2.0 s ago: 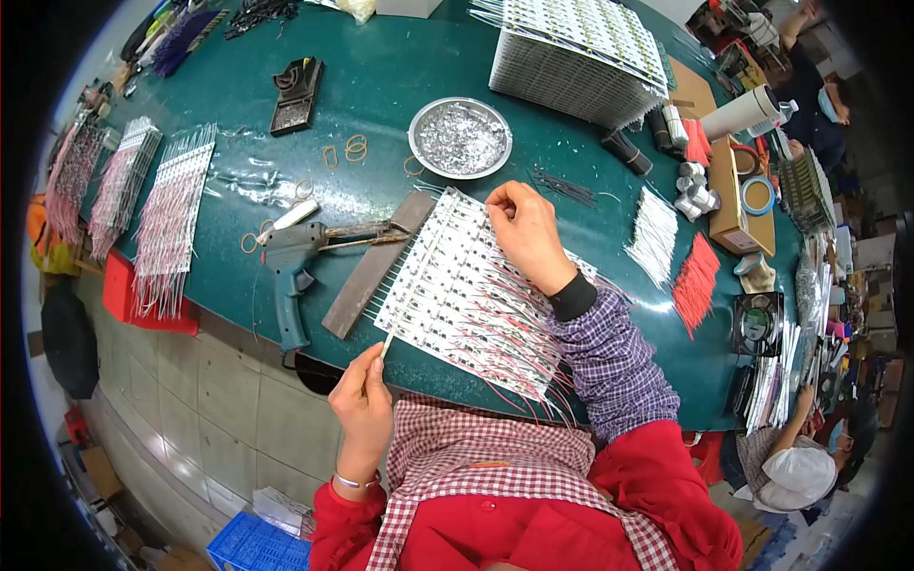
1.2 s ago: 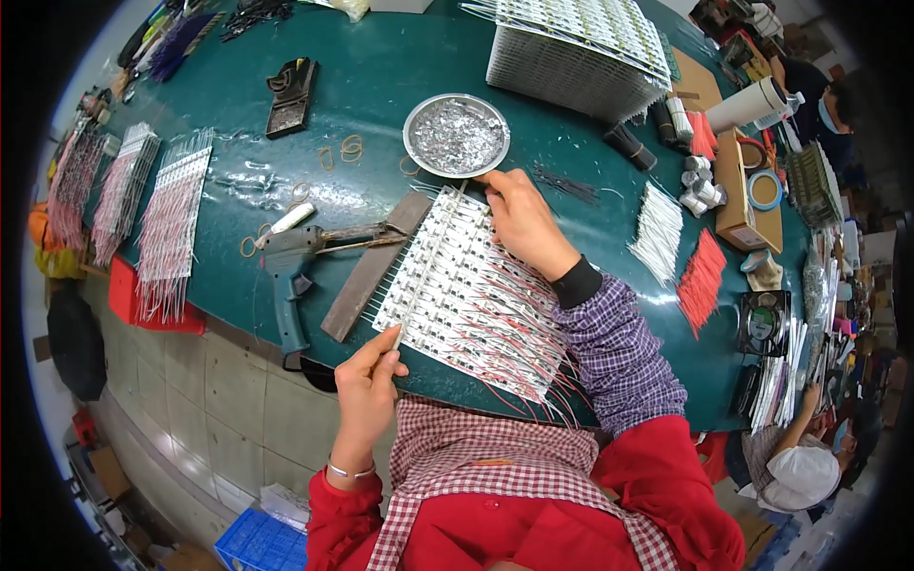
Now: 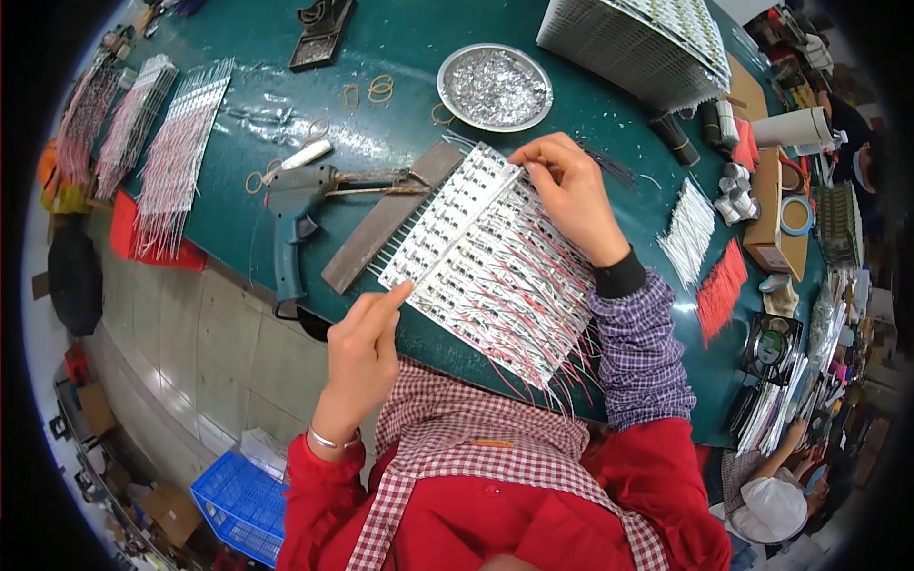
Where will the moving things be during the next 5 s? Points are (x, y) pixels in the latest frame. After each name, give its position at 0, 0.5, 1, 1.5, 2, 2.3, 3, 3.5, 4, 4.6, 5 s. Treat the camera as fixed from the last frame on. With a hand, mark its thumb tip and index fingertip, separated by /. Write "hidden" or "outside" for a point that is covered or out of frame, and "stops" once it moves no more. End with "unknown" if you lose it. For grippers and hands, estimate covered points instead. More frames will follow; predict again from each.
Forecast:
thin pale stick: (466, 227) (470, 245) (470, 229) (465, 223) (472, 227) (473, 225) (243, 197) (226, 201) stops
teal soldering gun: (299, 190) (299, 190) (299, 190) (299, 190) (299, 190) (299, 190) (299, 190) (293, 196) (312, 256) (344, 256) (344, 242)
white circuit board panel with red and white wires: (490, 260) (490, 260) (490, 260) (490, 260) (490, 260) (490, 260) (500, 262) (506, 274) (526, 289) stops
left hand: (391, 315)/(407, 281) (406, 347)/(433, 277) (395, 335)/(429, 263) (398, 318)/(440, 253) (415, 307)/(455, 235) (414, 307)/(456, 234) (258, 241)/(241, 214) (303, 255)/(290, 243) (343, 294)/(341, 259) (378, 308)/(365, 256) (383, 299)/(372, 248)
right hand: (527, 168)/(520, 163) (505, 188)/(509, 181) (502, 184)/(508, 177) (499, 178)/(506, 174) (483, 196)/(502, 183) (487, 195)/(502, 188) (486, 272)/(496, 265) (500, 291)/(503, 281) (544, 310)/(546, 292) (602, 173)/(596, 162) (614, 167)/(607, 154)

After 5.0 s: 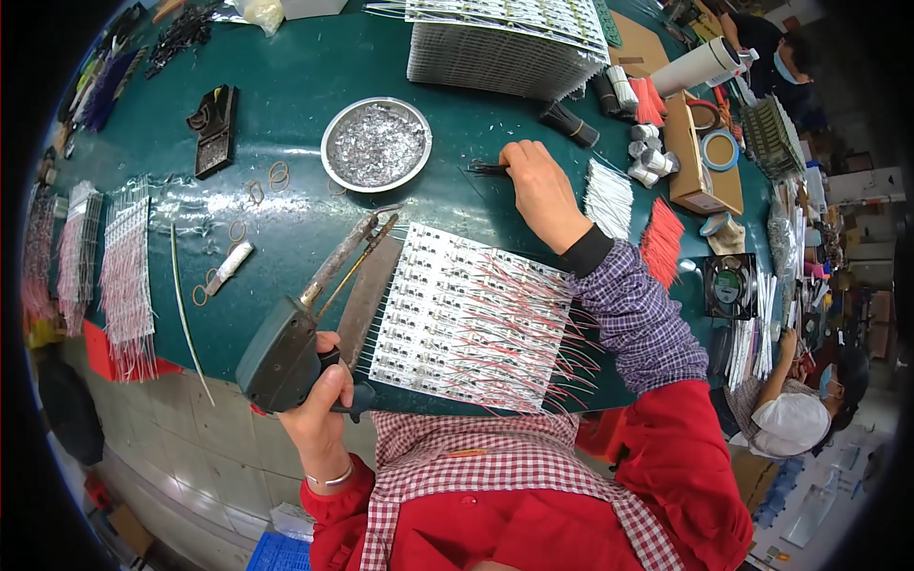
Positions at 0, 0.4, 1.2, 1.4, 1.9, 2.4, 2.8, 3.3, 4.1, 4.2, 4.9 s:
teal soldering gun: (284, 347) (278, 344) (301, 336) (326, 330) (320, 321) (312, 300) (300, 297) (289, 314) (340, 331) (342, 331) (349, 333)
small bunch of short black wires: (488, 168) (490, 168) (453, 230) (451, 233) (432, 255) (406, 285) (400, 318) (483, 175) (455, 233) (456, 233) (459, 227)
left hand: (336, 373)/(313, 332) (331, 369)/(309, 329) (346, 363)/(320, 322) (364, 360)/(344, 323) (360, 348)/(334, 312) (380, 334)/(348, 292) (371, 324)/(340, 285) (351, 332)/(316, 296) (382, 361)/(367, 344) (384, 361)/(368, 345) (379, 362)/(362, 336)
right hand: (518, 173)/(506, 163) (520, 177)/(511, 168) (473, 233)/(458, 227) (471, 240)/(459, 232) (485, 231)/(485, 230) (446, 305)/(415, 274) (441, 327)/(410, 305) (511, 223)/(496, 213) (482, 240)/(465, 230) (481, 241)/(464, 231) (493, 234)/(473, 220)

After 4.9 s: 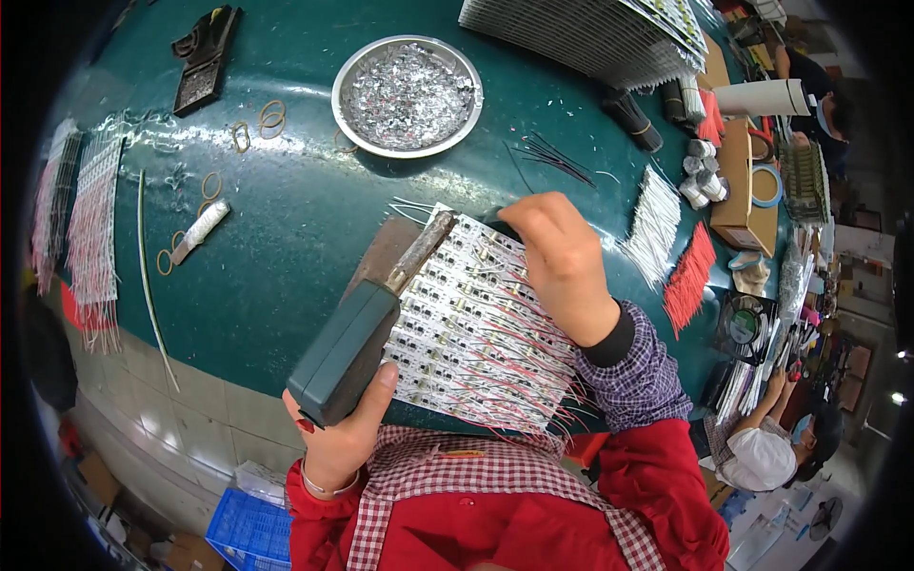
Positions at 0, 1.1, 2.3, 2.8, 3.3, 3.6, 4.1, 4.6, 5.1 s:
teal soldering gun: (348, 344) (288, 315) (356, 356) (375, 348) (382, 344) (334, 348) (338, 358) (364, 361) (360, 361)
small bunch of short black wires: (496, 216) (480, 261) (481, 233) (481, 234) (480, 234) (479, 235) (479, 252) stops
left hand: (379, 371)/(360, 336) (362, 331)/(315, 282) (392, 371)/(372, 350) (409, 366)/(390, 350) (414, 364)/(393, 353) (386, 374)/(359, 341) (379, 384)/(355, 355) (395, 382)/(378, 364) (392, 382)/(375, 365)
right hand: (533, 231)/(515, 213) (513, 291)/(498, 261) (519, 252)/(497, 232) (520, 253)/(498, 233) (518, 255)/(497, 233) (516, 255)/(496, 233) (511, 265)/(494, 244) (507, 269)/(487, 246) (506, 269)/(485, 248)

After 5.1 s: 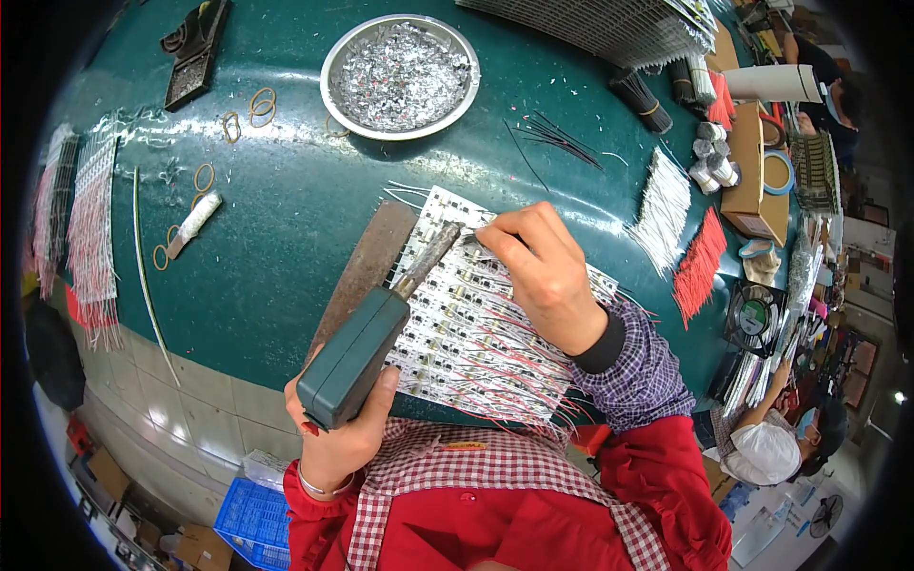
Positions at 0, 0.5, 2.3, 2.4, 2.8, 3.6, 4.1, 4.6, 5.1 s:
teal soldering gun: (357, 351) (342, 365) (350, 386) (353, 385) (355, 388) (345, 402) (351, 403) (350, 405) (339, 412)
small bunch of short black wires: (474, 237) (473, 251) hidden (460, 267) (458, 269) (456, 285) (455, 284) (456, 285) (454, 298)
left hand: (390, 373)/(373, 355) (381, 385)/(360, 360) (376, 402)/(363, 380) (380, 402)/(367, 381) (378, 406)/(368, 388) (372, 418)/(357, 398) (377, 420)/(365, 400) (376, 419)/(366, 402) (371, 424)/(357, 405)

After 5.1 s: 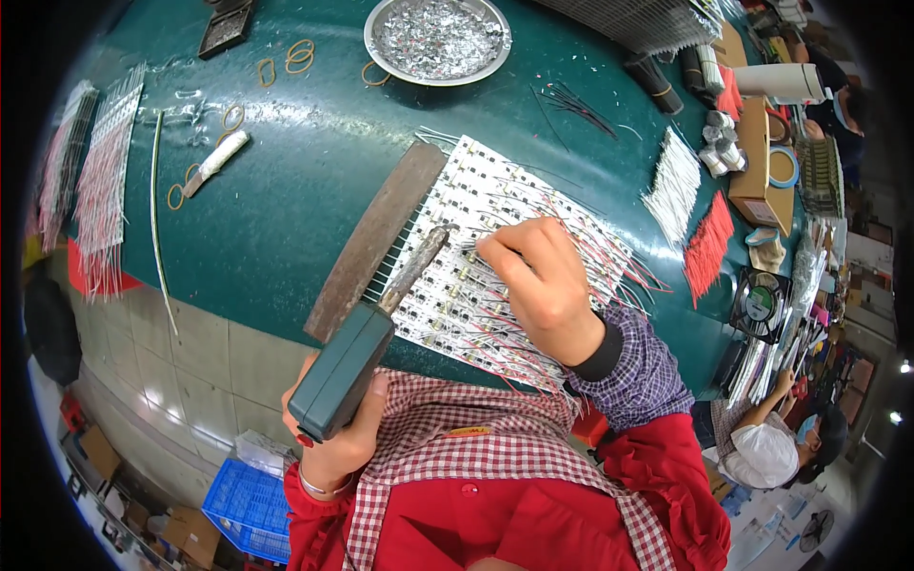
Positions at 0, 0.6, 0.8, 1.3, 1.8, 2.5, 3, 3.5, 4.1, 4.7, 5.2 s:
teal soldering gun: (344, 364) (357, 369) (357, 369) (338, 383) (350, 386) (336, 399) (348, 398) (342, 401) (341, 411) (348, 408) (327, 401)
small bunch of short black wires: (474, 247) (466, 249) (466, 250) (467, 262) (459, 265) (460, 267) (457, 273) (454, 278) (448, 292) (446, 289) hidden
left hand: (377, 380)/(364, 357) (380, 389)/(372, 367) (381, 389)/(370, 367) (374, 393)/(356, 374) (376, 402)/(366, 380) (371, 409)/(355, 391) (374, 413)/(363, 395) (372, 413)/(360, 399) (367, 422)/(356, 406) (372, 423)/(363, 409) (363, 412)/(344, 391)
right hand: (507, 269)/(490, 242) (498, 274)/(482, 248) (502, 274)/(481, 249) (496, 285)/(481, 259) (495, 285)/(470, 265) (497, 285)/(471, 264) unknown

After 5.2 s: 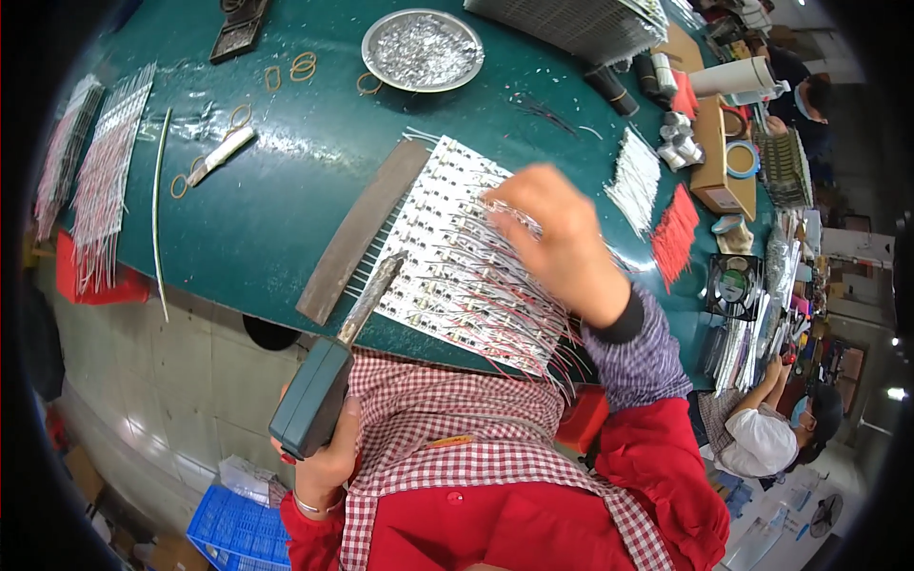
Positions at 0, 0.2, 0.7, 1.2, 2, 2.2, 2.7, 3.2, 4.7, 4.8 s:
teal soldering gun: (314, 391) (317, 381) (309, 390) (317, 407) (337, 406) (326, 412) (313, 402) (312, 400) (335, 411) (335, 411)
short black wire: hidden hidden (499, 168) (430, 289) (429, 289) (429, 288) hidden hidden hidden hidden
short black wire: hidden hidden hidden hidden hidden hidden hidden (537, 109) (419, 298) (419, 299)
left hand: (350, 403)/(331, 381) (352, 398)/(331, 372) (346, 400)/(333, 385) (349, 416)/(332, 398) (361, 420)/(350, 406) (355, 422)/(342, 406) (346, 414)/(326, 393) (346, 413)/(324, 393) (359, 425)/(347, 410) (359, 425)/(347, 410)
right hand: (495, 218)/(494, 200) (522, 128)/(529, 119) (510, 170)/(512, 163) (440, 294)/(443, 288) (441, 289)/(442, 288) (438, 289)/(442, 287) (542, 169)/(541, 165) (545, 114)/(550, 109) (431, 299)/(435, 296) (431, 298)/(434, 296)

